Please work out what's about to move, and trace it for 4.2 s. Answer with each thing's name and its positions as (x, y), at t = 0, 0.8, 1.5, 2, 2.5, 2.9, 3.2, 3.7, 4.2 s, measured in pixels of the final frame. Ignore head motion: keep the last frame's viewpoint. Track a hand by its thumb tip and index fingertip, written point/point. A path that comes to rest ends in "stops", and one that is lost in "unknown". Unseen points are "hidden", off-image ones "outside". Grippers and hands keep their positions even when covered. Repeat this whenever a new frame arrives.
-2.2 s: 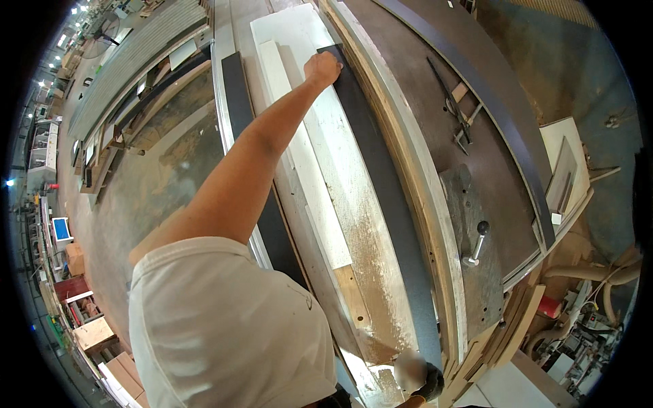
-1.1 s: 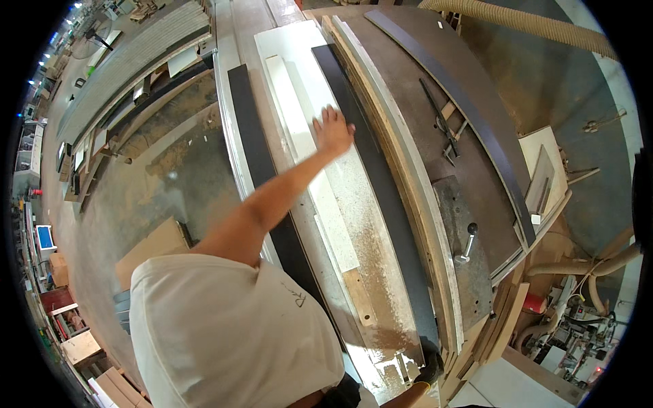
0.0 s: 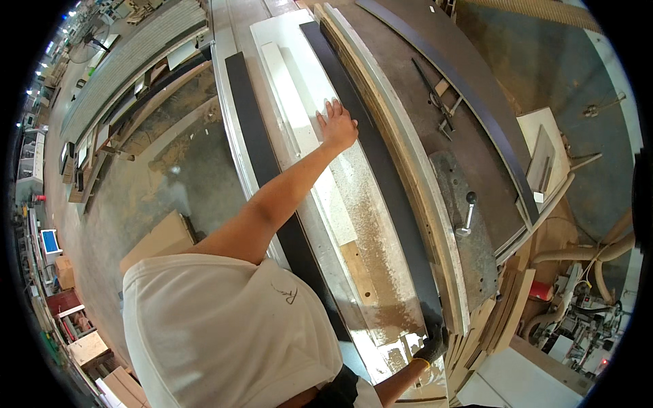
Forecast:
long black notched board: (382, 161) (370, 147) (360, 121) (359, 111) (361, 112) (364, 124) (359, 119) (353, 107) (347, 94)
left hand: (353, 123)/(340, 107) (340, 94)/(329, 83) (331, 73)/(320, 65) (330, 64)/(321, 57) (345, 115)/(334, 99) (355, 129)/(344, 112) (350, 125)/(340, 109) (342, 104)/(333, 92) (333, 86)/(324, 75)
right hand: (438, 328)/(445, 325) (435, 307)/(439, 305) (433, 287)/(435, 285) (428, 281)/(428, 278) (423, 273)/(424, 268) (423, 274)/(425, 268) (421, 269)/(424, 263) (416, 245)/(418, 243) (407, 222)/(412, 220)

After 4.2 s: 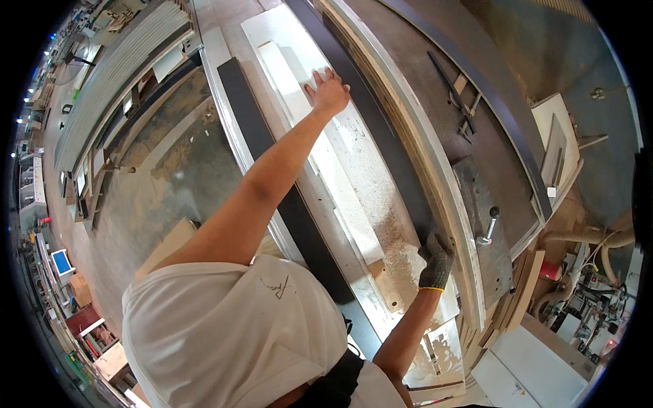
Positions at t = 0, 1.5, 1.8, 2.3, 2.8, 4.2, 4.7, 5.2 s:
long black notched board: (364, 99) (353, 76) (349, 74) (349, 76) (352, 75) (311, 163) (304, 231) (251, 249)
thin black offcut strip: hidden hidden hidden hidden hidden hidden (326, 268) (278, 284)
right hand: (431, 235)/(435, 230) (418, 202)/(420, 199) (427, 198)/(429, 198) (429, 195)/(431, 197) (435, 198)/(435, 199) (372, 376)/(381, 370) (311, 309)/(337, 298) (265, 300)/(285, 304)

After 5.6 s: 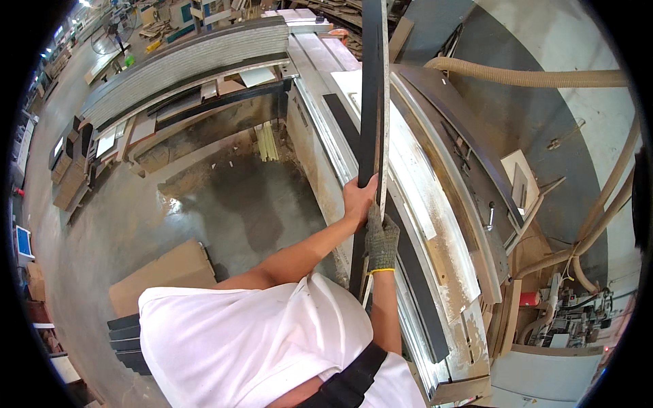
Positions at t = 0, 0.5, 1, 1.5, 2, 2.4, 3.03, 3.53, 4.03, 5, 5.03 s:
long black notched board: (366, 173) (323, 154) (283, 132) (261, 189) (260, 178) (234, 104) (191, 84) (198, 92) (196, 83) hidden hidden
thin black offcut strip: (382, 204) (374, 205) (429, 274) (452, 313) (433, 267) (392, 199) (362, 172) (352, 168) (346, 183) (310, 297) (311, 303)
left hand: (375, 174)/(375, 186) (337, 159)/(332, 164) (288, 118)/(287, 126) (221, 121)/(228, 123) (187, 121)/(202, 122) (170, 98)/(181, 98) (158, 96)/(164, 101) (161, 101)/(166, 103) (155, 90)/(160, 95) (303, 217)/(307, 209) (304, 222)/(308, 213)
right hand: (371, 209)/(368, 223) (367, 213)/(369, 230) (420, 287)/(417, 297) (433, 316)/(427, 322) (412, 270)/(410, 274) (370, 216)/(371, 223) (342, 190)/(344, 200) (333, 182)/(335, 193) (325, 196)/(330, 207) (304, 290)/(308, 303) (305, 296)/(309, 307)

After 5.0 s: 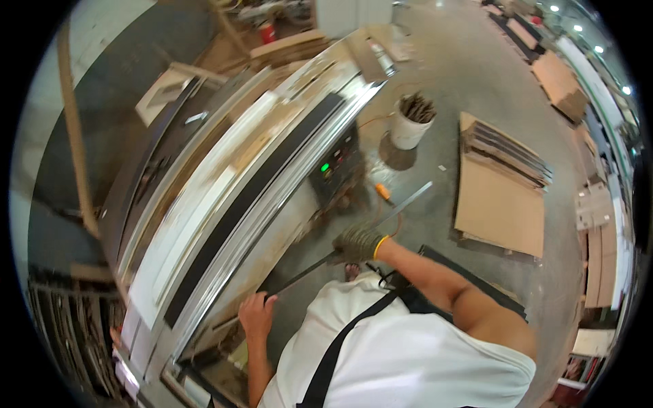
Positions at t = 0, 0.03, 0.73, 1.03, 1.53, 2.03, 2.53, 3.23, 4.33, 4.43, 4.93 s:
thin black offcut strip: (337, 253) (342, 249) (385, 146) (388, 124) (381, 119) (418, 105) (431, 91) (425, 100) hidden hidden hidden
left hand: (274, 299)/(264, 299) (277, 295)/(268, 297) (371, 165)/(368, 149) (376, 145)/(373, 122) (368, 137)/(364, 134) (371, 134)/(364, 129) (330, 210)/(331, 213) (351, 210)/(353, 217) (359, 216)/(358, 221) (356, 219)/(355, 224) (290, 244)/(290, 247)
right hand: (333, 263)/(343, 251) (338, 258)/(347, 247) (370, 147)/(371, 145) (389, 112)/(382, 116) (391, 100)/(393, 100) (423, 98)/(425, 101) (434, 83)/(436, 86) (432, 89)/(434, 94) (404, 118)/(404, 121) (398, 117)/(397, 119) (335, 109)/(327, 102)

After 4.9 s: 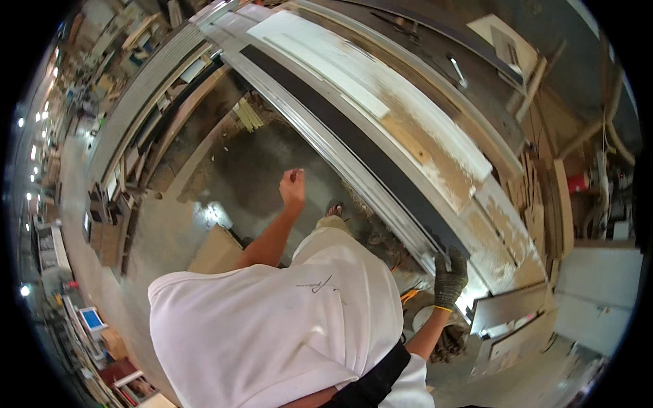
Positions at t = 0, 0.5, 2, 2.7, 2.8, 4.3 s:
long black board: (360, 143) (339, 128) (375, 128) (381, 143) (379, 143) (423, 89)
left hand: (300, 172)/(300, 172) (298, 115)/(301, 116) (343, 105)/(364, 107) (342, 102)/(354, 107) (338, 99)/(354, 104) (326, 39)/(326, 38)
right hand: (437, 258)/(452, 249) (417, 232)/(441, 214) (469, 221)/(470, 221) (506, 229)/(506, 225) (509, 228)/(509, 223) (550, 210)/(565, 189)

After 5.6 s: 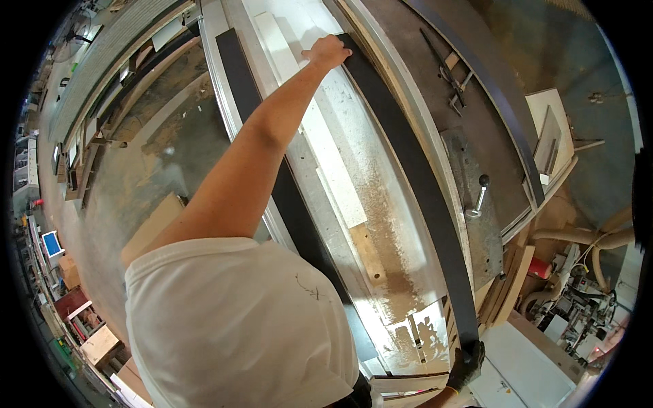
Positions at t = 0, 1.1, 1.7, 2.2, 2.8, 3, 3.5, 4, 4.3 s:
right hand: (458, 354)/(479, 342) (447, 343)/(466, 331) (445, 339)/(464, 329) (445, 337)/(463, 328) (443, 331)/(457, 324) (441, 331)/(457, 323) stops

